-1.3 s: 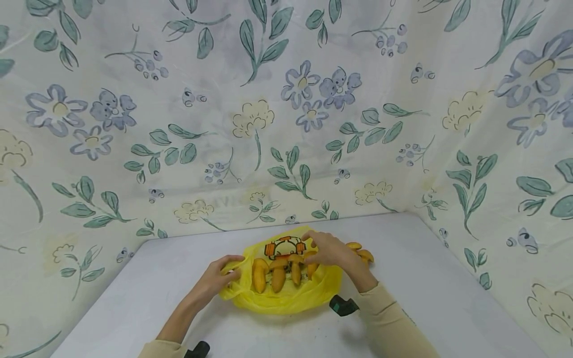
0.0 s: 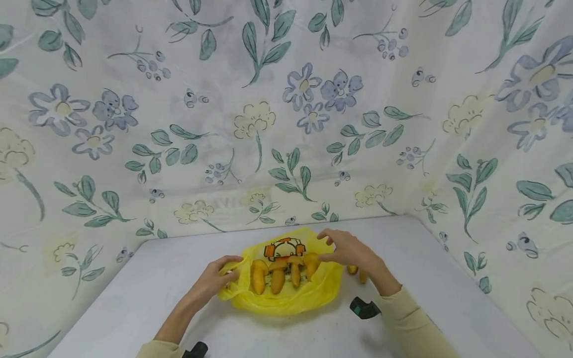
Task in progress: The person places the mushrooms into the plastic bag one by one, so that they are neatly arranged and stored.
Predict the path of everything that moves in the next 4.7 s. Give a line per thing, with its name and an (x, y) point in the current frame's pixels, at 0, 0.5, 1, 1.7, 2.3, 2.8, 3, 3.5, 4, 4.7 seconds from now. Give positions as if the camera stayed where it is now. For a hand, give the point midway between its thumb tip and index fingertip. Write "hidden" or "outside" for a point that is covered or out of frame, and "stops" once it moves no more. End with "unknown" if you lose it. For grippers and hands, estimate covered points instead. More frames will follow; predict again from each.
right hand: (304, 247) (320, 247) (326, 250) (336, 252) (340, 259) (345, 262) stops

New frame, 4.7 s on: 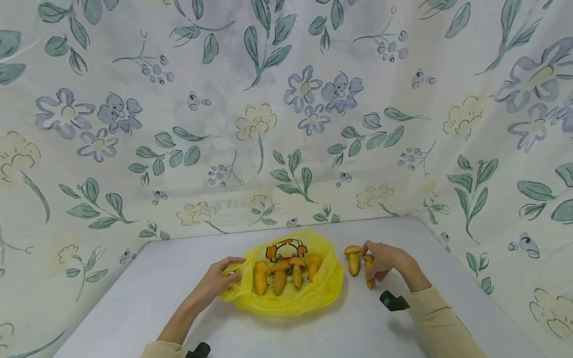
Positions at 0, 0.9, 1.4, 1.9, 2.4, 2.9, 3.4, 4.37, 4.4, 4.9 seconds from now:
yellow-brown mushroom: (370, 271) (371, 271) (371, 270) (370, 270) (370, 264) (370, 257) (367, 252) (361, 244) (361, 244) (355, 242)
right hand: (349, 266) (349, 266) (349, 266) (350, 265) (349, 259) (347, 253) (345, 247) (340, 240) (340, 240) (334, 237)

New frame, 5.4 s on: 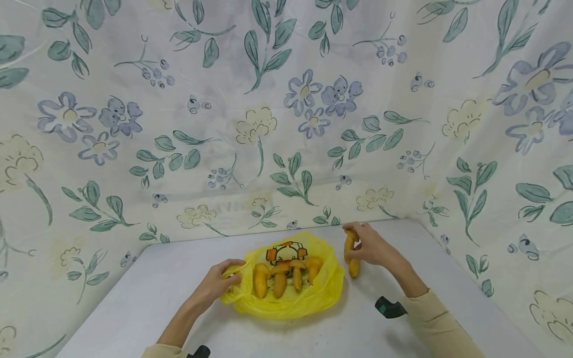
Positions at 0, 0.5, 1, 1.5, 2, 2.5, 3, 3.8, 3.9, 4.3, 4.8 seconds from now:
yellow-brown mushroom: (350, 245) (342, 247) (330, 247) (314, 248) (297, 254) (285, 259) (279, 265) (271, 269) (270, 269) (269, 271) (267, 273)
right hand: (329, 241) (320, 243) (309, 243) (295, 244) (277, 251) (266, 256) (259, 262) (251, 264) stops

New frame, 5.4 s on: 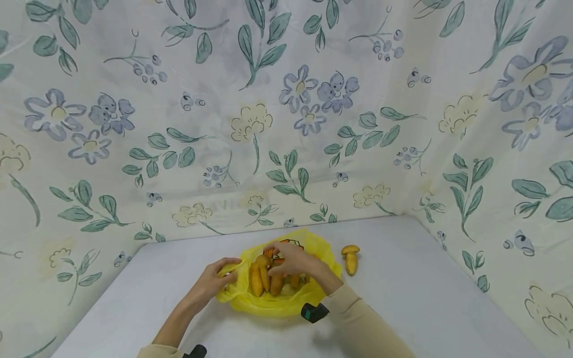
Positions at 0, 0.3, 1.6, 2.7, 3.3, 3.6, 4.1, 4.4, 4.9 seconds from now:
right hand: (253, 260) (257, 260) (281, 250) (302, 246) (309, 242) (313, 238) (317, 241) (319, 244) (324, 245)

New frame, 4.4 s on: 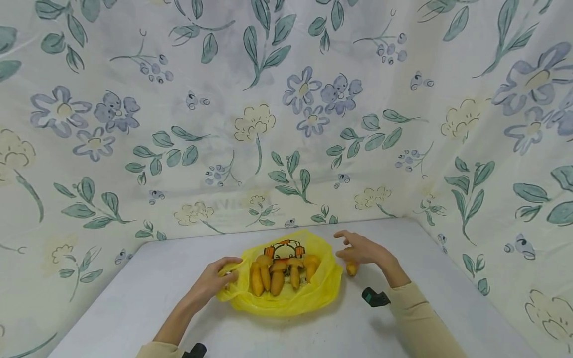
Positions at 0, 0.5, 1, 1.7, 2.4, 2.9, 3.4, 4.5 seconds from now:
right hand: (321, 244) (325, 245) (328, 247) (330, 252) (332, 256) stops

